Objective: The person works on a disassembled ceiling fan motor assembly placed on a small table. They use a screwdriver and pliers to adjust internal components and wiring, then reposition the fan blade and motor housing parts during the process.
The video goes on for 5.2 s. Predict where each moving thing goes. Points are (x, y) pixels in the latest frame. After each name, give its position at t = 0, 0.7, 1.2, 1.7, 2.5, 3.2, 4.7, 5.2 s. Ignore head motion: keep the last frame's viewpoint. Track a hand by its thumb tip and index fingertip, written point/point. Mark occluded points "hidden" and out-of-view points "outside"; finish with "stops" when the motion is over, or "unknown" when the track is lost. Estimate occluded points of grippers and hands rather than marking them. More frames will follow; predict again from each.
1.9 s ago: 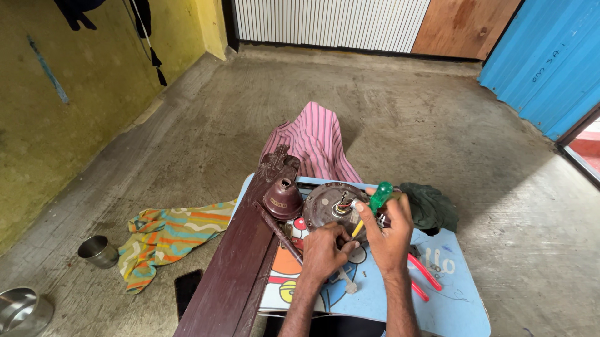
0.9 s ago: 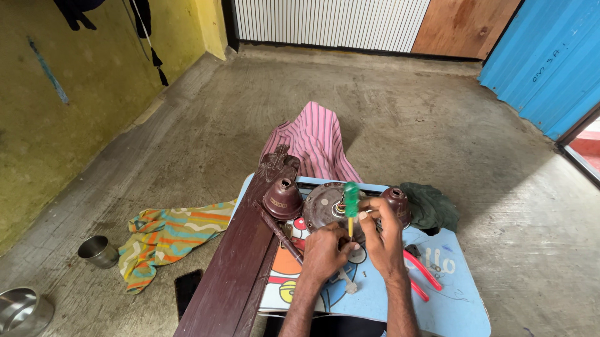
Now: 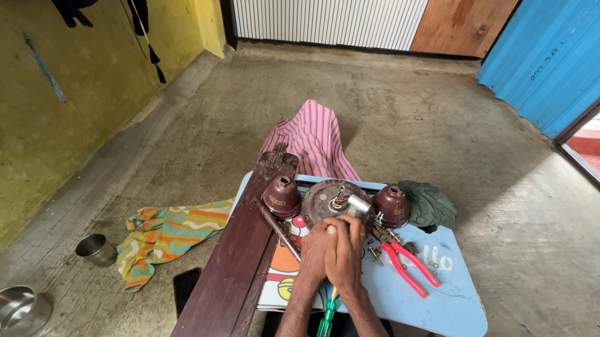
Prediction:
green and yellow screwdriver: (331, 307) (328, 296) (343, 292) (347, 256) (342, 218) (363, 233) (405, 259) (402, 251)
left hand: (343, 235)/(339, 229) (345, 242)/(337, 235) (348, 231)/(340, 228) (344, 222)/(342, 222) (342, 203)/(344, 203) (328, 206)/(331, 207) (319, 216)/(319, 206) (318, 214)/(315, 205)
right hand: (331, 229)/(329, 221) (348, 209)/(347, 211) (366, 199)/(360, 200) (401, 185)/(390, 186) (351, 204)/(347, 208) (335, 216)/(336, 211) (377, 261)/(374, 255) (380, 249)/(377, 242)

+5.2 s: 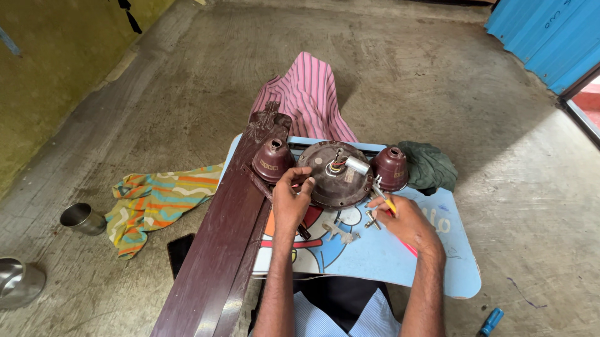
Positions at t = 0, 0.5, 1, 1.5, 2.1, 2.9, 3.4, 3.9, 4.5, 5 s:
green and yellow screwdriver: (397, 215) (364, 159) (362, 161) (369, 158) (365, 169) (315, 191) (352, 168) (349, 160) (342, 160) (355, 168)
left hand: (311, 179)/(308, 169) (303, 183)/(300, 173) (303, 180)/(301, 177) (316, 197)/(311, 191) (354, 206)/(353, 201) (298, 166)/(296, 179) (322, 206)/(327, 196) (332, 203)/(328, 194) (333, 207)/(329, 198) (333, 209)/(329, 201)
right hand: (376, 213)/(372, 207) (332, 149)/(340, 146) (331, 152)/(333, 146) (343, 144)/(342, 135) (350, 137)/(345, 134) (317, 197)/(318, 184) (345, 174)/(352, 161) (340, 168)/(353, 153) (332, 169)/(347, 155) (350, 140)/(357, 126)

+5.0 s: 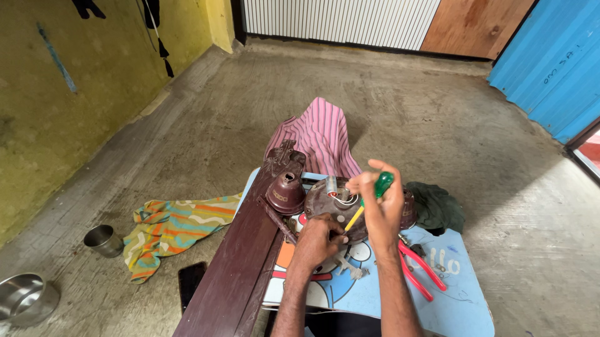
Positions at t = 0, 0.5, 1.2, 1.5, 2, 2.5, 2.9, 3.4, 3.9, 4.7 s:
green and yellow screwdriver: (367, 203) (356, 209) (359, 212) (360, 213) (361, 212) (362, 211) (363, 209) (353, 219) (352, 211) (355, 213)
right hand: (364, 177)/(370, 165) (367, 160)/(361, 186) (369, 163)/(367, 188) (366, 165)/(370, 190) (364, 170)/(372, 194) (372, 167)/(373, 192) (380, 161)/(373, 184) (359, 167)/(352, 189) (349, 169)/(355, 196) (349, 176)/(360, 199)

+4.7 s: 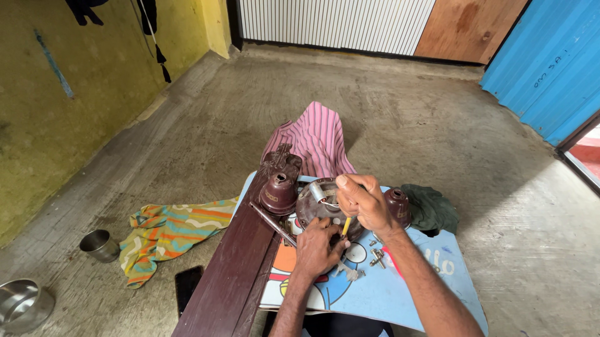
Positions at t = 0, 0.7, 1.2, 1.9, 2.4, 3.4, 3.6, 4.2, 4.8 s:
green and yellow screwdriver: (351, 215) (354, 210) (355, 213) (351, 212) (349, 213) (352, 213) (355, 214) (361, 210) (363, 211)
left hand: (349, 245)/(341, 235) (347, 246)/(337, 228) (349, 248)/(340, 215) (347, 246)/(336, 236) (357, 240)/(337, 235) (336, 254)/(325, 203) (336, 254)/(325, 204) (332, 206)/(315, 187) (352, 192)/(342, 190)
right hand: (345, 179)/(356, 201) (360, 168)/(365, 191) (364, 168)/(364, 194) (356, 166)/(361, 192) (341, 170)/(348, 195) (344, 177)/(356, 197) (351, 173)/(363, 193) (372, 165)/(365, 185) (390, 164)/(375, 180)

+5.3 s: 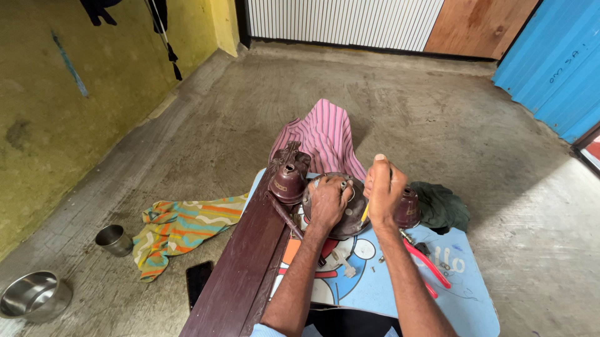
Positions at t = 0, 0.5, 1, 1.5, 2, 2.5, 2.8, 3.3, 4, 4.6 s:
green and yellow screwdriver: (370, 204) (374, 200) (379, 196) (396, 191) (393, 192) (392, 188) (390, 191) (394, 190) stops
whitish cross-shaped plastic part: (344, 263) (344, 263) (344, 263) (344, 263) (344, 263) (344, 263) (344, 263) (344, 263) (360, 301) (363, 252)
left hand: (352, 185)/(346, 187) (351, 186)/(345, 185) (349, 183)/(343, 183) (349, 185)/(345, 184) (350, 180)/(344, 180) (354, 180)/(344, 180) (355, 180)/(345, 180) (364, 305)/(362, 298) (345, 290)/(353, 284) (366, 215)/(357, 175)
right hand: (380, 157)/(376, 182) (379, 162)/(380, 185) (387, 159)/(392, 182) (432, 147)/(426, 173) (416, 148)/(413, 173) (419, 144)/(410, 168) (410, 147)/(403, 171) (412, 147)/(408, 170) (407, 145)/(405, 168) (418, 148)/(406, 169)

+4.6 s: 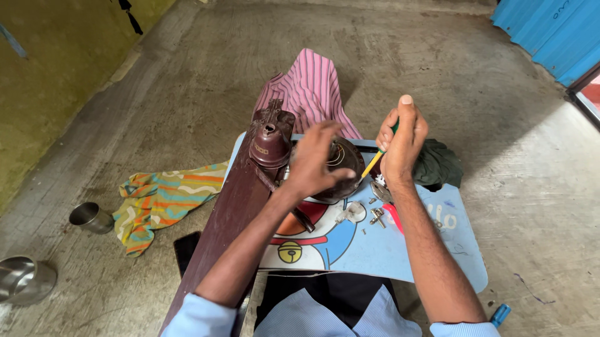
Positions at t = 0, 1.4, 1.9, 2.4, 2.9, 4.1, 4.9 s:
left hand: (352, 177)/(342, 133) (344, 154)/(330, 140) stops
right hand: (410, 98)/(396, 124) (373, 116)/(386, 136) (380, 116)/(396, 132) (418, 109)/(429, 133) (401, 111)/(413, 136) (392, 112)/(400, 136) (408, 105)/(396, 135)

